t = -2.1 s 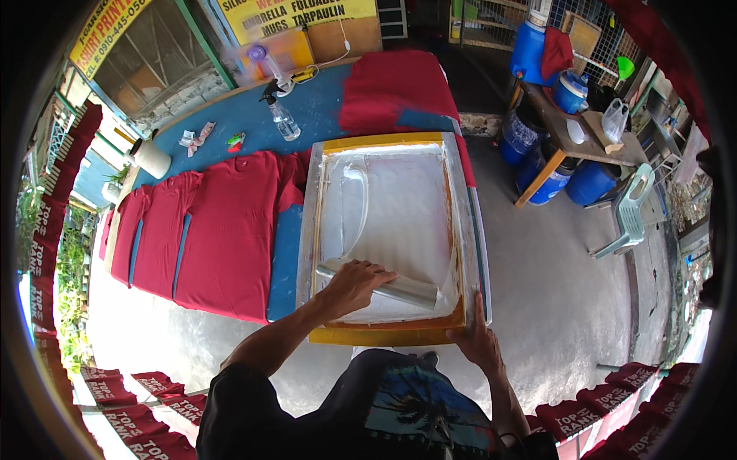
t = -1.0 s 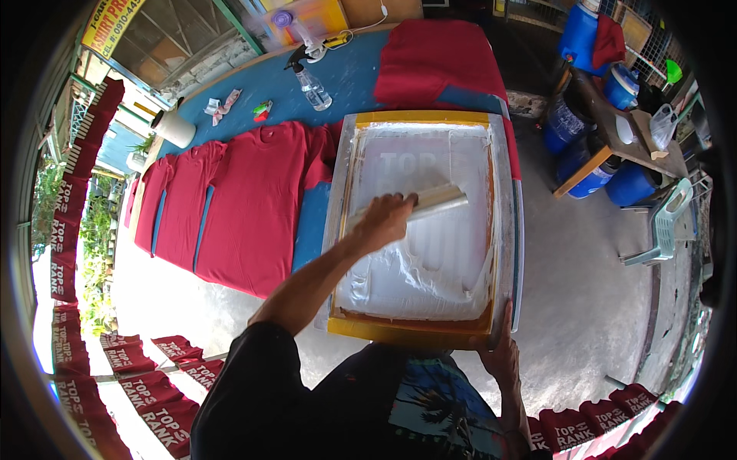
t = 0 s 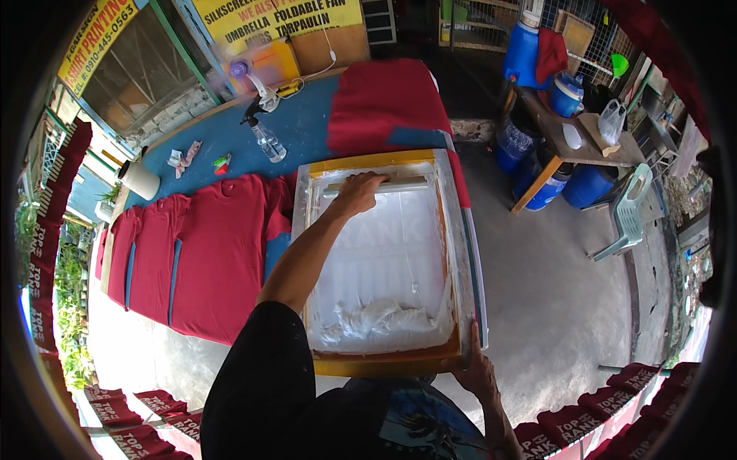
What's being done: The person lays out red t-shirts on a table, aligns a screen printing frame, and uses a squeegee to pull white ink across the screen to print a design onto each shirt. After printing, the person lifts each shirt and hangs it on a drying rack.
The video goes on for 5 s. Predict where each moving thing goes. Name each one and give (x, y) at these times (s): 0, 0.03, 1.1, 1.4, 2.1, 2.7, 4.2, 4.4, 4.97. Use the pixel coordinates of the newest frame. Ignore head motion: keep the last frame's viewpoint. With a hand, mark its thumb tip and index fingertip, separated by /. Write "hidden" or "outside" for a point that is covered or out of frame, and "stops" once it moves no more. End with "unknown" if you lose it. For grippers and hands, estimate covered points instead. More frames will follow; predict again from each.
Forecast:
yellow-edged screen printing frame: (382, 261) (381, 260) (385, 279) (384, 277) (382, 260) (382, 262) (377, 281) (376, 277) (371, 266)
metal-handled squeegee: (375, 186) (376, 187) (392, 353) (389, 366) (380, 208) (373, 186) (385, 358) (382, 351) (382, 351)
left hand: (367, 193)/(387, 177) (368, 194)/(387, 179) (376, 362)/(398, 340) (385, 381)/(402, 358) (374, 216)/(389, 200) (364, 187)/(385, 173) (388, 379)/(394, 349) (355, 368)/(343, 341) (301, 341)/(292, 334)
right hand: (444, 363)/(480, 322) (444, 362)/(479, 322) (447, 367)/(481, 327) (449, 367)/(481, 326) (444, 364)/(480, 322) (444, 366)/(481, 323) (447, 373)/(479, 327) (451, 374)/(478, 330) (465, 337)/(478, 325)

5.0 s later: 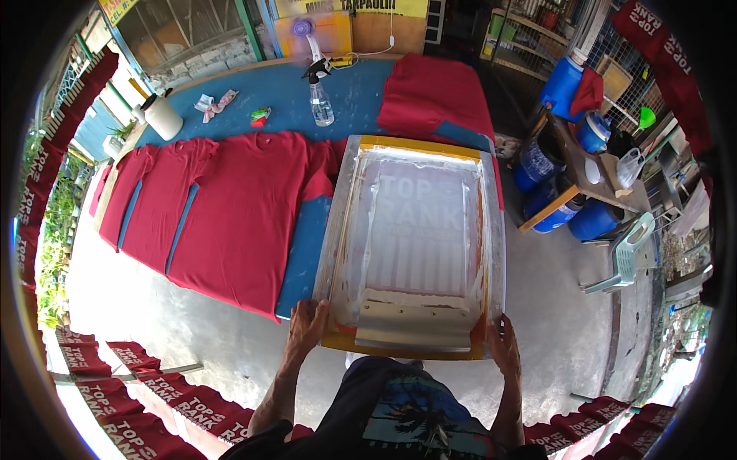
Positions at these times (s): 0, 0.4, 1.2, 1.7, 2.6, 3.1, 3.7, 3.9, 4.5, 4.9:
yellow-edged screen printing frame: (416, 240) (406, 234) (242, 284) (207, 261) (209, 217) (210, 219) (217, 222) (209, 224) (213, 222) (218, 213)
metal-handled squeegee: (415, 322) (415, 322) (415, 322) (415, 322) (415, 322) (415, 322) (237, 283) (238, 281) (233, 272) (243, 293)
left hand: (326, 307)/(315, 299) (311, 287)/(307, 297) (191, 333)/(200, 336) (162, 297)/(174, 302) (167, 253)/(166, 259) (167, 254)/(166, 261) (180, 294)/(182, 266) (188, 291)/(196, 274) (178, 276)/(193, 265) (198, 290)/(208, 274)
right hand: (491, 322)/(499, 315) (530, 316)/(523, 322) (345, 369)/(348, 361) (273, 335)/(283, 328) (253, 291)/(264, 291) (257, 294)/(267, 295) (246, 307)/(270, 295) (234, 314)/(262, 290) (234, 313)/(267, 288) (235, 311)/(267, 285)

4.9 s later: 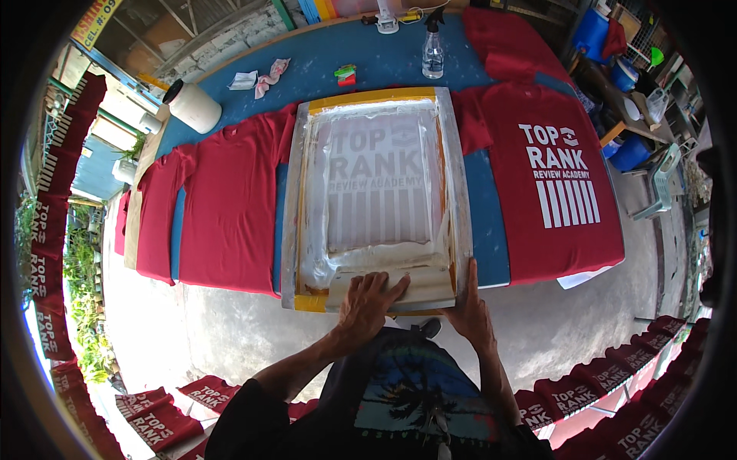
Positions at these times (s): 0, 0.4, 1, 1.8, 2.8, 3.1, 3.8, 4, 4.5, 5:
yellow-edged screen printing frame: (375, 194) (374, 189) (372, 192) (373, 203) (371, 193) (373, 198) (369, 209) (365, 211) (361, 200) (343, 191)
metal-handled squeegee: (390, 286) (382, 164) (364, 115) (369, 271) (368, 191) (372, 270) (372, 288) stops
left hand: (385, 301)/(406, 275) (373, 173)/(391, 154) (344, 118)/(367, 102) (357, 283)/(382, 255) (355, 201)/(379, 180) (361, 285)/(384, 260) (366, 313)/(372, 280) (306, 291)/(293, 272) (281, 274)/(282, 280) (267, 266)/(272, 265)
right hand: (437, 307)/(478, 262) (435, 306)/(476, 261) (432, 306)/(476, 262) (437, 309)/(478, 266) (433, 306)/(476, 262) (437, 306)/(478, 262) (442, 311)/(476, 268) (451, 301)/(478, 273) (465, 274)/(473, 268) (488, 269)/(497, 267)

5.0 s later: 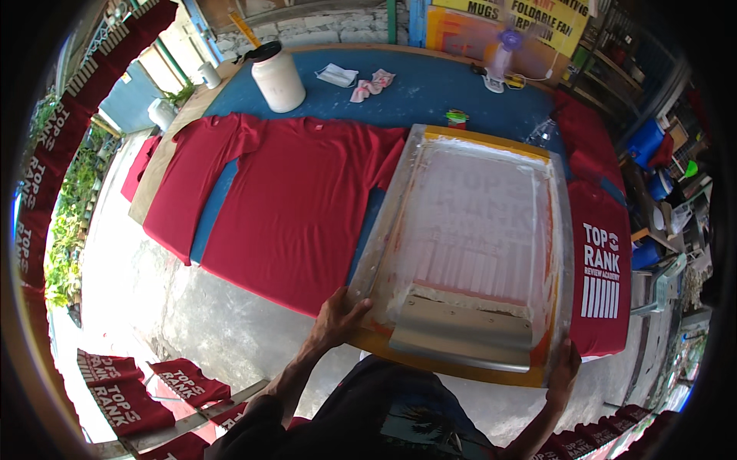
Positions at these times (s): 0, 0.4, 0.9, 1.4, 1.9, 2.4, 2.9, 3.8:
yellow-edged screen printing frame: (471, 246) (465, 258) (278, 288) (245, 237) (259, 202) (260, 203) (256, 205) (259, 209)
metal-handled squeegee: (464, 330) (464, 330) (464, 330) (464, 330) (464, 330) (464, 330) (464, 330) (268, 251)
left hand: (370, 300)/(357, 295) (344, 310)/(343, 294) (208, 332)/(216, 329) (187, 275)/(196, 277) (200, 240)/(201, 240) (204, 241)/(203, 242) (203, 247)/(199, 234) (219, 257)/(241, 247)
right hand: (566, 340)/(561, 338) (564, 388)/(553, 378) (380, 384)/(383, 372) (319, 321)/(332, 316) (313, 288)/(323, 291) (312, 291)/(322, 290) (310, 294)/(322, 292) (279, 314)/(319, 287)

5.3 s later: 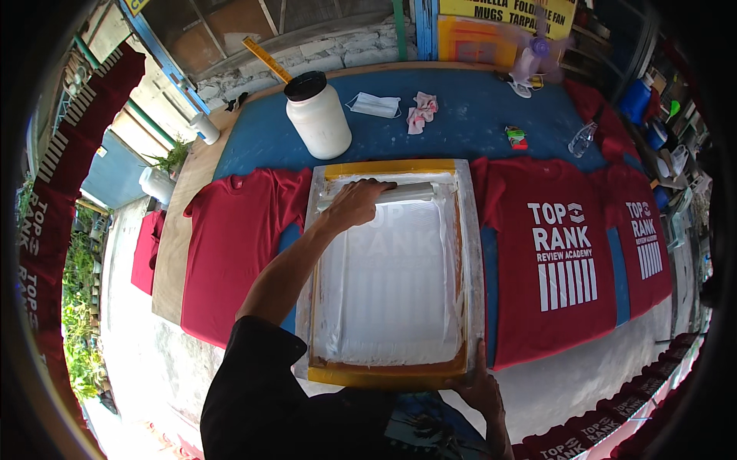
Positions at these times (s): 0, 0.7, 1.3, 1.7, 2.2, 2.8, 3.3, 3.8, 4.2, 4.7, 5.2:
yellow-edged screen printing frame: (390, 270) (390, 282) (392, 273) (395, 267) (390, 275) (392, 286) (394, 283) (394, 272) (393, 267) (393, 267) (393, 280)
metal-handled squeegee: (375, 195) (388, 327) (386, 198) (403, 185) (400, 307) (375, 329) (385, 359) (389, 261) (389, 206) (388, 193) (391, 310)
left hand: (368, 203)/(393, 186) (382, 351)/(402, 328) (383, 214)/(404, 196) (396, 192)/(419, 180) (388, 325)/(418, 317) (363, 355)/(396, 337) (383, 385)/(405, 362) (386, 275)/(407, 256) (383, 211)/(405, 197) (380, 201)/(403, 187) (386, 325)/(411, 306)

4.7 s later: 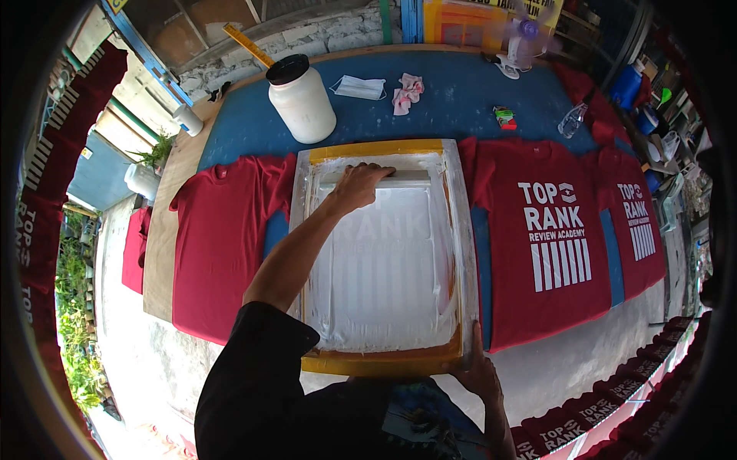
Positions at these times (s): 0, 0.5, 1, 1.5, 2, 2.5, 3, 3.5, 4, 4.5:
yellow-edged screen printing frame: (383, 254) (384, 268) (384, 279) (378, 273) (368, 269) (327, 280) (214, 320) (187, 297) (196, 261) (199, 261)
metal-handled squeegee: (375, 179) (385, 303) (388, 351) stops
left hand: (367, 187)/(391, 172) (380, 314)/(404, 294) (389, 368)/(406, 345) (343, 364)/(325, 343) (291, 344)/(290, 346) (252, 339)/(268, 346) (183, 373)/(200, 377) (158, 338)/(172, 345) (165, 299)/(172, 310) (168, 301)/(174, 310)
right hand: (442, 369)/(482, 322) (446, 372)/(481, 328) (448, 374)/(482, 330) (456, 375)/(483, 337) (493, 344)/(498, 334) (490, 383)/(501, 363) (322, 385)/(341, 369) (249, 358)/(261, 350) (248, 330)/(261, 327) (249, 331)/(262, 331)

